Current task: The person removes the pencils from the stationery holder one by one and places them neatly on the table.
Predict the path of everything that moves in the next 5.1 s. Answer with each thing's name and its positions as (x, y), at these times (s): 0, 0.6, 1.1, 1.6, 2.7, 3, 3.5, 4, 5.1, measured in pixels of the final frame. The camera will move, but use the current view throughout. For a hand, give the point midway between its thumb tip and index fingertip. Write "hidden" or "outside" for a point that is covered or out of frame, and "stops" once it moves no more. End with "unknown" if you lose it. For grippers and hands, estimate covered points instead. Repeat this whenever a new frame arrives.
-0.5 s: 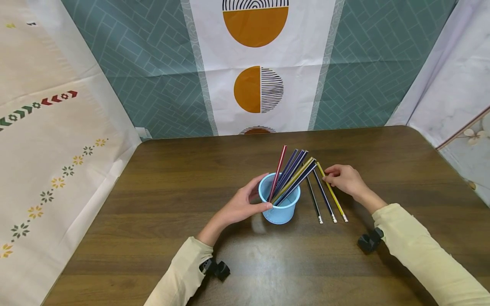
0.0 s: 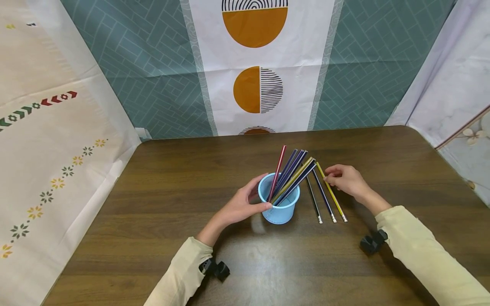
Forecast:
dark blue striped pencil: (296, 184) (296, 184) (296, 184) (296, 184) (296, 183) (296, 182) (298, 182) (301, 180) (309, 170)
right hand: (324, 176) (318, 172) (308, 180) (302, 183) (296, 181) (297, 180) (299, 179) (303, 178) (312, 167)

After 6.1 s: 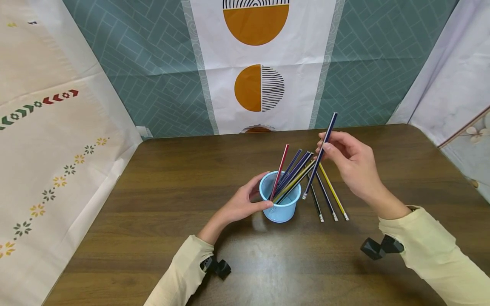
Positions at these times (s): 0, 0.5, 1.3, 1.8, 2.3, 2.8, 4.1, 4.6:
dark blue striped pencil: (320, 156) hidden hidden (342, 172) (340, 179) (344, 182) (343, 188) (347, 198)
right hand: (320, 143) (324, 144) (325, 151) (327, 156) (330, 159) (334, 164) (334, 171) (334, 171)

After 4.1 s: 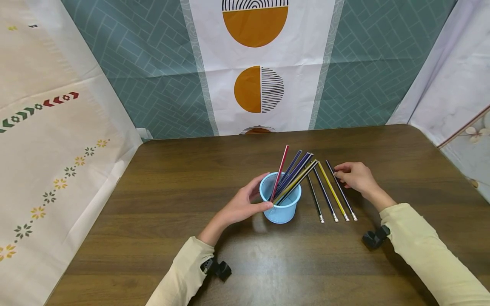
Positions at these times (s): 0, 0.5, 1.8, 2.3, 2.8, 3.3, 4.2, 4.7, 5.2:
dark blue striped pencil: (341, 190) (354, 215) stops
right hand: (334, 172) (334, 172) (317, 175) (308, 181) (305, 184) (302, 185) (300, 182) (301, 179) (303, 178)

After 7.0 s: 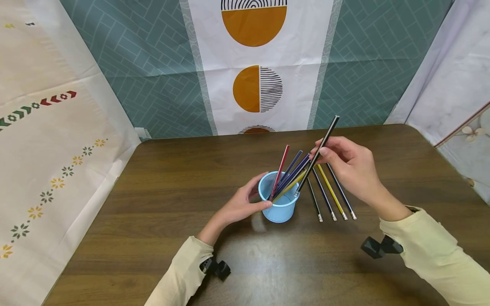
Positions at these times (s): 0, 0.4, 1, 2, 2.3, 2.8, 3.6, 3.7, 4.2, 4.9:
black striped pencil: (317, 156) (321, 157) (328, 159) (334, 170) (337, 175) (342, 177) (350, 182) (350, 184) (350, 186) (349, 188)
right hand: (317, 150) (320, 149) (323, 148) (327, 153) (329, 159) (333, 161) (339, 166) (339, 168) (339, 171) (338, 172)

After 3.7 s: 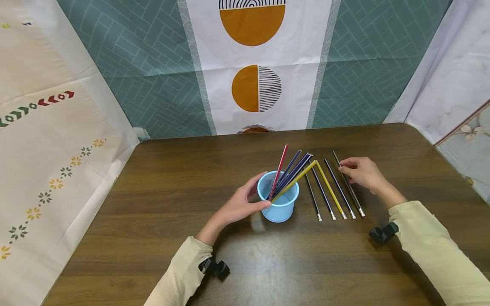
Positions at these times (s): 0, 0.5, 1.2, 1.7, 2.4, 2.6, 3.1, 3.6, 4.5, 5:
black striped pencil: (348, 184) (348, 185) (347, 189) (352, 193) stops
right hand: (338, 167) (338, 170) (337, 172) (337, 171) (334, 167) (329, 166) (316, 171) (306, 177) (298, 177) (297, 177)

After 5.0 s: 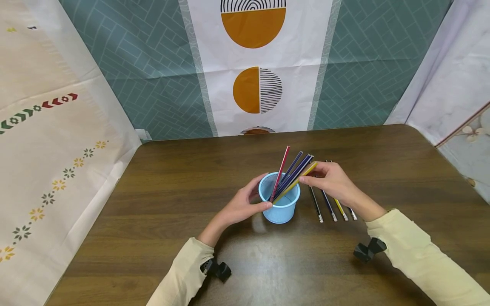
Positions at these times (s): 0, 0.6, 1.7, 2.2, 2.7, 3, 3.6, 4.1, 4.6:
yellow pencil: (296, 183) (300, 182) (305, 176) (317, 160) (327, 155) (332, 152) (338, 157) (343, 164) (348, 170)
right hand: (298, 178) (299, 178) (305, 172) (315, 150) (325, 138) (327, 136) (330, 140) (333, 143) (337, 148)

